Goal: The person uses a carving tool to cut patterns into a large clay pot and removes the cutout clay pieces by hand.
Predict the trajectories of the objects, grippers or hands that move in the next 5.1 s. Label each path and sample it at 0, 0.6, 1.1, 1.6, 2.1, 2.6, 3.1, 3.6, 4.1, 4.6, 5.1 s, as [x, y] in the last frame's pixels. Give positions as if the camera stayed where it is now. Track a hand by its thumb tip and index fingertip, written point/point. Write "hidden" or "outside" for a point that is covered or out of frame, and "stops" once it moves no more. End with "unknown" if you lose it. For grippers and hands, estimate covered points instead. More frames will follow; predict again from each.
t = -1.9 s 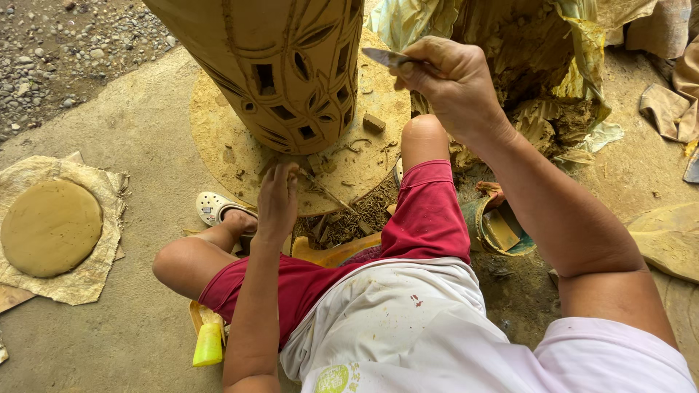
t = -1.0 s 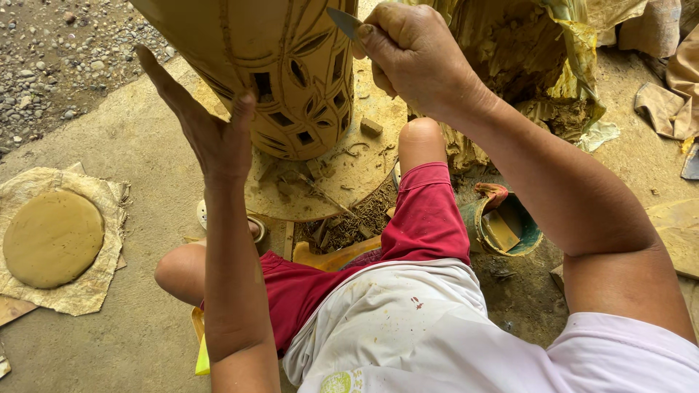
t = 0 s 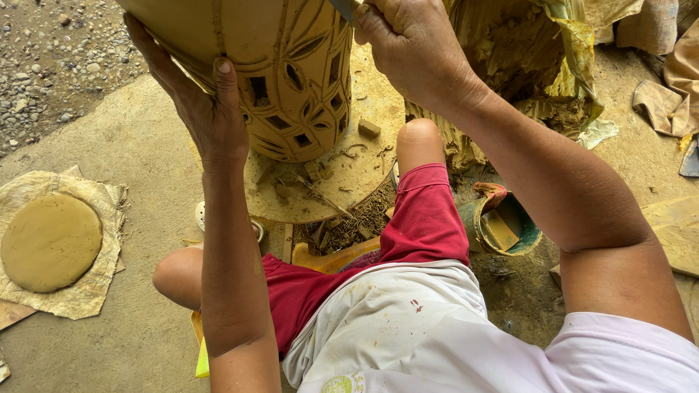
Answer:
small carving knife: [347, 11] [341, 9] [335, 6] [323, 21] [311, 36] [340, 37] [347, 11] [341, 14] [336, 21] [300, 34] [305, 38]
left hand: [224, 81]/[146, 49] [266, 93]/[146, 50] [268, 93]/[151, 55] [280, 88]/[153, 52] [278, 87]/[155, 50] [278, 86]/[151, 51] [277, 85]/[149, 50] [279, 88]/[150, 54] [280, 84]/[151, 56] [276, 81]/[147, 52] [272, 81]/[143, 47]
right hand: [358, 5]/[362, 32] [357, 3]/[351, 13] [349, 2]/[350, 11] unknown

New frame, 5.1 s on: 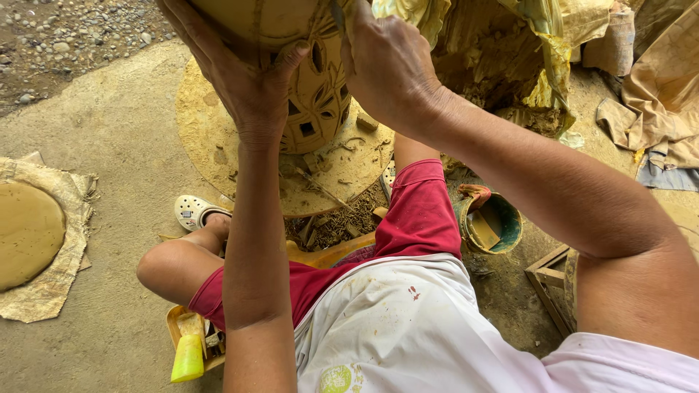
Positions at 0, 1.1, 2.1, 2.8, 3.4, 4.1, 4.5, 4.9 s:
small carving knife: [340, 19] outside [361, 5] [369, 16] [365, 26] [349, 173] [386, 155] [426, 157]
tall carved clay pot: [282, 59] [282, 59] [282, 59] [282, 59] [282, 59] [282, 59] [282, 59] [293, 74]
left hand: [302, 59]/[176, 12] [303, 67]/[177, 17] [299, 71]/[174, 18] [300, 63]/[174, 16] [353, 40]/[348, 11] [325, 173]/[327, 170] [286, 184]/[247, 174] [293, 176]/[260, 166]
right hand: [351, 36]/[359, 30] outside/[384, 6] [379, 4]/[379, 6] [373, 19]/[377, 12] [371, 34]/[384, 45] [367, 170]/[365, 163] [394, 160]/[393, 159] [432, 163]/[427, 162]

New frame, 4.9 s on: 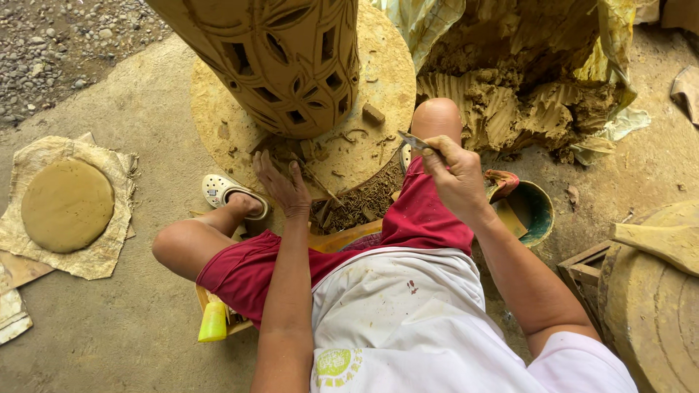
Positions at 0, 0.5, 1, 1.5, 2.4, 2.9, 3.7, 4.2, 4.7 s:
small carving knife: [418, 145] [419, 154] [413, 143] [370, 142] [329, 78] [320, 69] [334, 63] [328, 54] [324, 45]
left hand: [293, 161]/[264, 151] [294, 189]/[278, 169] [275, 169]/[232, 173] [250, 179]/[246, 196] [285, 81]/[185, 44] [276, 77]/[192, 45] [280, 77]/[192, 45] [277, 76]/[199, 41] [271, 71]/[192, 44]
right hand: [424, 152]/[420, 150] [425, 161]/[423, 160] [414, 156]/[410, 153] [380, 153]/[377, 151] [339, 90]/[344, 91] [334, 87]/[332, 68] [337, 74]/[350, 78] [351, 73]/[353, 69] [346, 68]/[351, 60]

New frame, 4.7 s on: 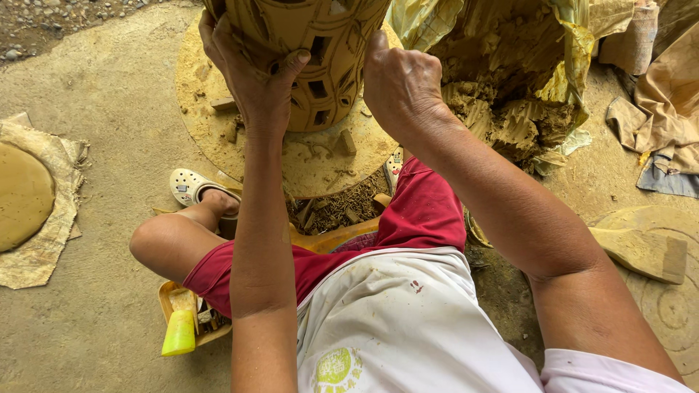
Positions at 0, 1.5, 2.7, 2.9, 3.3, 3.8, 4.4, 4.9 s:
small carving knife: [365, 39] hidden [374, 49] [371, 43] [365, 39] [355, 41] [353, 43] [352, 57]
left hand: [311, 59]/[227, 18] [313, 54]/[220, 22] [319, 61]/[233, 23] [318, 62]/[233, 23] [316, 61]/[228, 23] [313, 57]/[221, 25] [307, 62]/[211, 24] [309, 59]/[216, 19]
right hand: [384, 65]/[389, 58] [379, 52]/[373, 51] [381, 68]/[392, 79] [376, 65]/[388, 75] [375, 61]/[380, 68] [373, 60]/[377, 54] [370, 56]/[375, 54] [370, 68]/[373, 69]

